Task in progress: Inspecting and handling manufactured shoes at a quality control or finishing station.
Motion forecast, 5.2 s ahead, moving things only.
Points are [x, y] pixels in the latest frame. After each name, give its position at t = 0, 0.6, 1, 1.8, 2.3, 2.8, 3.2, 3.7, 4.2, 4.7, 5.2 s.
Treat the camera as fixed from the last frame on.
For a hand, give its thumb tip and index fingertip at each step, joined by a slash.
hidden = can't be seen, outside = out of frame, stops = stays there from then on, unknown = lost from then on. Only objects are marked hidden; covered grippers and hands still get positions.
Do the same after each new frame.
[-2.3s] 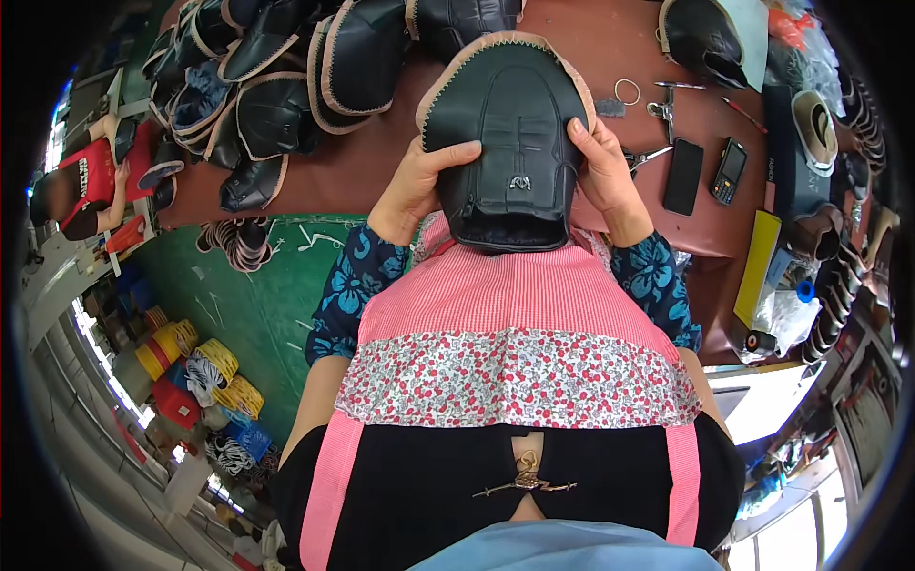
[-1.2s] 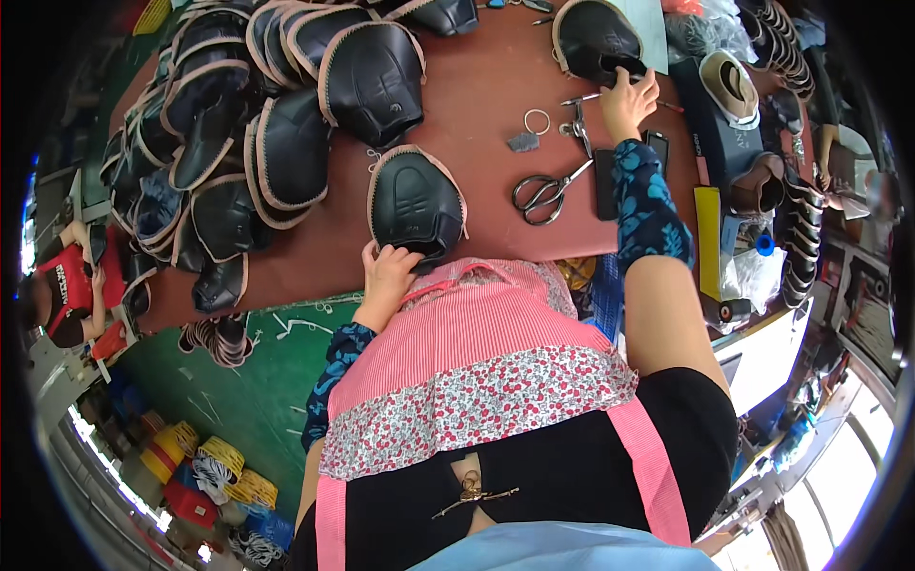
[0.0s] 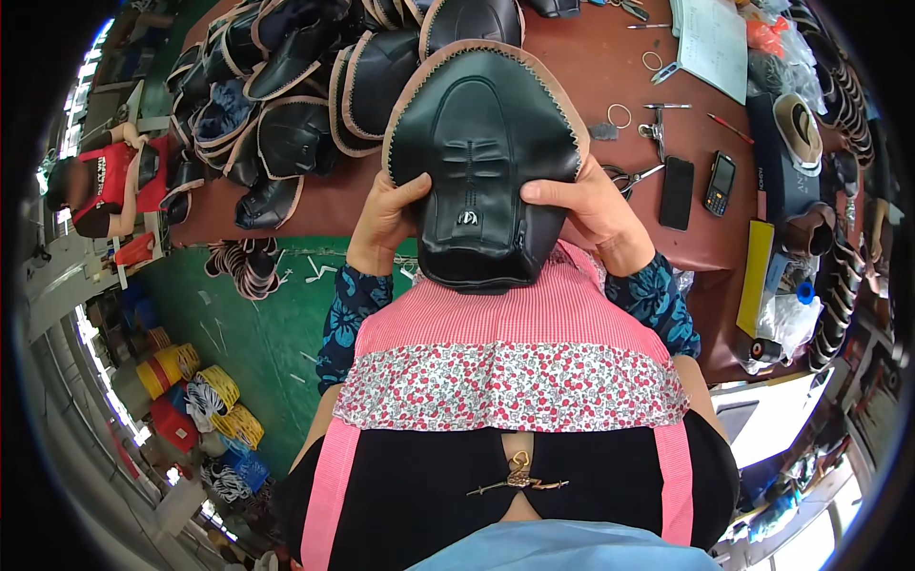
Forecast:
black fur-lined shoe upper: [482, 164] [484, 179] [472, 149] [502, 200] [515, 182] [503, 184] [486, 191] [480, 173] [498, 174] [503, 168] [505, 168]
left hand: [425, 175]/[434, 150] [425, 171]/[418, 152] [416, 169]/[432, 139] [433, 218]/[446, 206] [441, 197]/[456, 185] [433, 211]/[450, 198] [429, 192]/[446, 176] [433, 196]/[450, 183] [423, 223]/[435, 210] [429, 215]/[439, 214] [437, 204]/[453, 193]
right hand: [528, 188]/[517, 151] [516, 169]/[510, 148] [479, 281]/[451, 211] [501, 211]/[478, 182] [483, 180]/[477, 158] [493, 158]/[502, 131] [487, 130]/[493, 118] [471, 148]/[468, 151] [480, 158]/[486, 134] [483, 147]/[495, 134] [479, 148]/[492, 130]

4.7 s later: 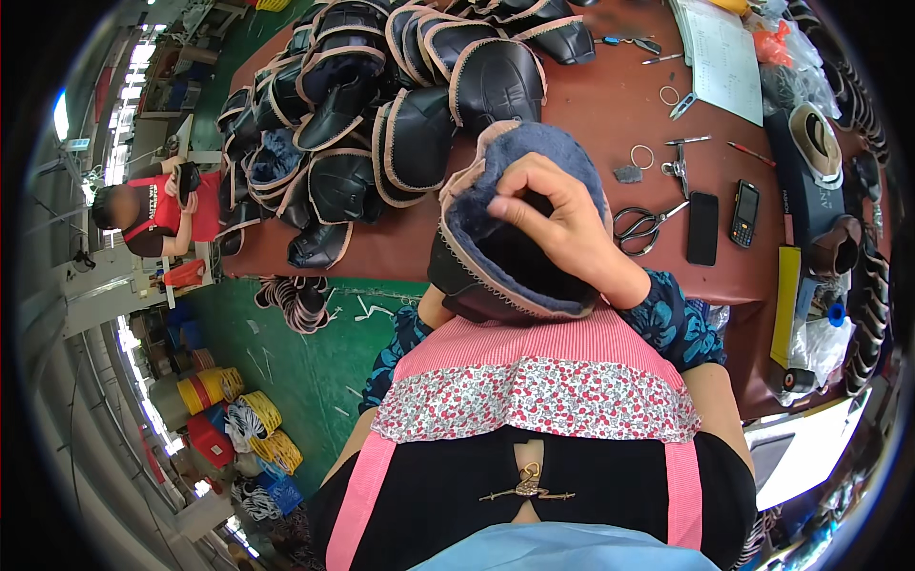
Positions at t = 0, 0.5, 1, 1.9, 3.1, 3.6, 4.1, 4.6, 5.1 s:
black fur-lined shoe upper: hidden hidden hidden [548, 218] hidden [441, 235] [434, 217] stops
black fur-lined shoe upper: [519, 224] [521, 225] [506, 237] [497, 202] [524, 202] [531, 197] [532, 201] hidden hidden
black fur-lined shoe upper: [496, 83] [496, 83] [496, 83] [496, 83] [496, 83] [496, 83] [458, 79] [399, 174] [402, 270]
left hand: [462, 265]/[471, 264] [469, 255]/[484, 245] [475, 236]/[484, 211] [459, 220]/[483, 201] [450, 214]/[469, 211] [398, 244]/[411, 241] [419, 193]/[418, 183] [436, 197]/[444, 158] [430, 244]/[429, 197]
right hand: [494, 211]/[503, 199] [491, 212]/[499, 196] [495, 188]/[472, 146] [558, 161]/[555, 155] [541, 223]/[529, 209] [560, 259]/[561, 248] [536, 113]/[538, 92] [544, 182]/[532, 164] [514, 242]/[496, 186]

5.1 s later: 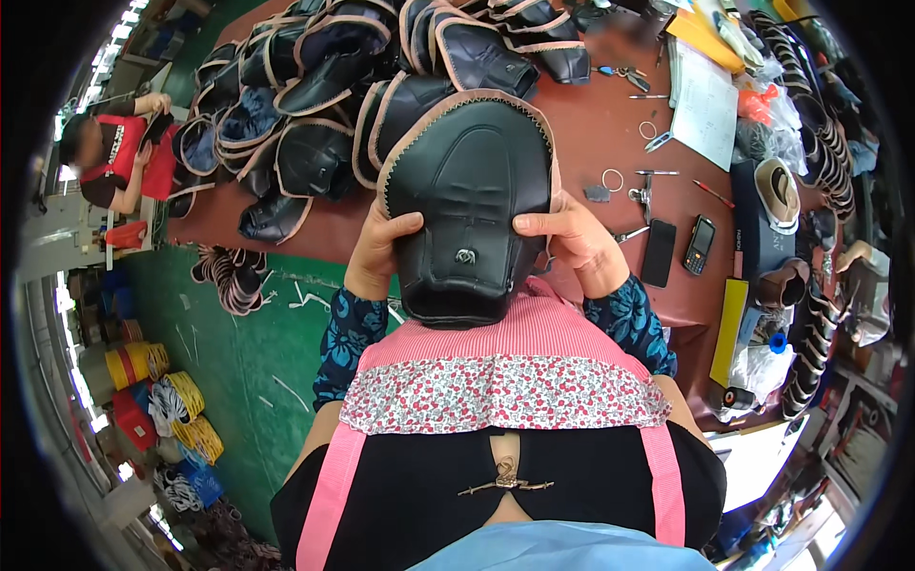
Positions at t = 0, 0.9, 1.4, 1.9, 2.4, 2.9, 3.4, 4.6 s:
black fur-lined shoe upper: [469, 207] [483, 219] [487, 209] [522, 183] [487, 202] [504, 233] [507, 255] [476, 242]
left hand: [420, 219]/[424, 175] [437, 197]/[442, 184] [441, 219]/[450, 198] [471, 249]/[466, 234] [386, 199]/[401, 231] [424, 219]/[417, 236] [435, 230]/[430, 246] [455, 198]/[455, 182]
right hand: [514, 226]/[497, 174] [528, 232]/[518, 210] [541, 223]/[530, 204] [557, 183]/[544, 174] [553, 177]/[562, 141] [487, 188]/[483, 163] [498, 231]/[478, 205] [491, 201]/[503, 166]

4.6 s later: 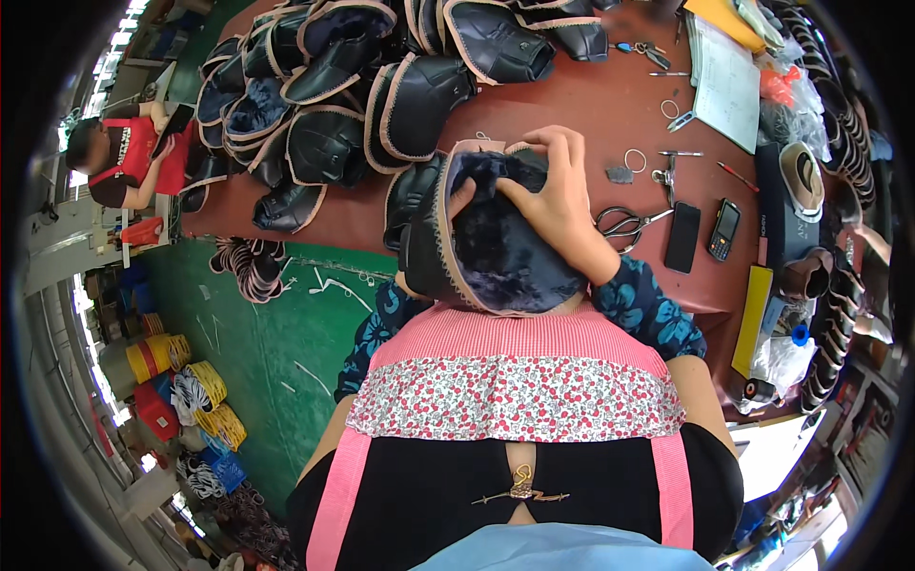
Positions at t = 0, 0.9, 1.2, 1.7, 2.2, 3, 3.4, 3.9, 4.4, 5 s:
black fur-lined shoe upper: [493, 228] [514, 225] [511, 228] [527, 223] [549, 214] [549, 215] [555, 220] [561, 218] [548, 201] [467, 154]
right hand: [508, 186]/[520, 148] [518, 173]/[514, 148] [517, 178]/[512, 167] [514, 203]/[517, 182] [501, 231]/[504, 214] [547, 197]/[536, 185] [533, 167]/[538, 147] [534, 165]/[537, 160] [570, 133]/[570, 125] [545, 135]/[521, 142]

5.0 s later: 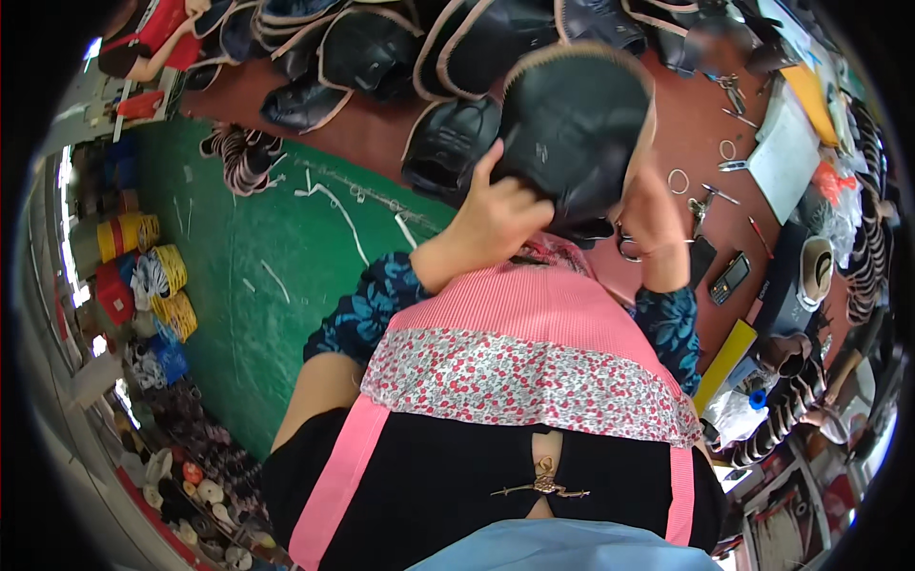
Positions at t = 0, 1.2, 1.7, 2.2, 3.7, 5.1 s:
black fur-lined shoe upper: [575, 136] [453, 148] [460, 137] stops
black fur-lined shoe upper: [493, 43] [493, 43] [493, 43] [558, 103] [595, 151] [586, 124]
black fur-lined shoe upper: [436, 57] [436, 57] [436, 57] [587, 66] [567, 84] [606, 70]
small grey block: [662, 189] [662, 189] [662, 189] [662, 189] [662, 189] [642, 161]
left hand: [533, 220]/[541, 215] [448, 202]/[445, 188] [460, 107]/[428, 75] [518, 69]/[536, 39] [572, 151]/[568, 145] [609, 162]/[573, 170]
right hand: [639, 142]/[604, 132] [595, 189]/[587, 183] [603, 205]/[602, 197] [632, 141]/[688, 93] [670, 169]/[640, 151] [640, 150]/[634, 156]

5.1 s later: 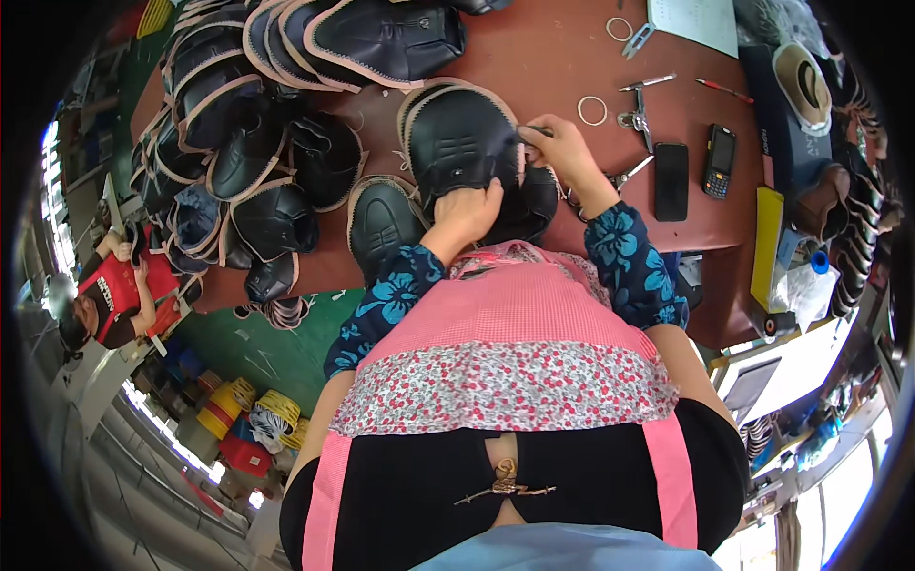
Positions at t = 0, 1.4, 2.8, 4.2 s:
black fur-lined shoe upper: [460, 143] [464, 149] [458, 166] [369, 248]
black fur-lined shoe upper: [415, 103] [418, 109] [419, 120] [444, 147]
small grey block: [535, 134] [516, 159] [534, 151] hidden
left hand: [496, 178]/[479, 201] [495, 175]/[483, 189] [496, 225]/[471, 220] [484, 189]/[458, 162]
right hand: [520, 130]/[524, 134] [516, 156]/[525, 161] [526, 149]/[533, 147] [489, 140]/[506, 134]

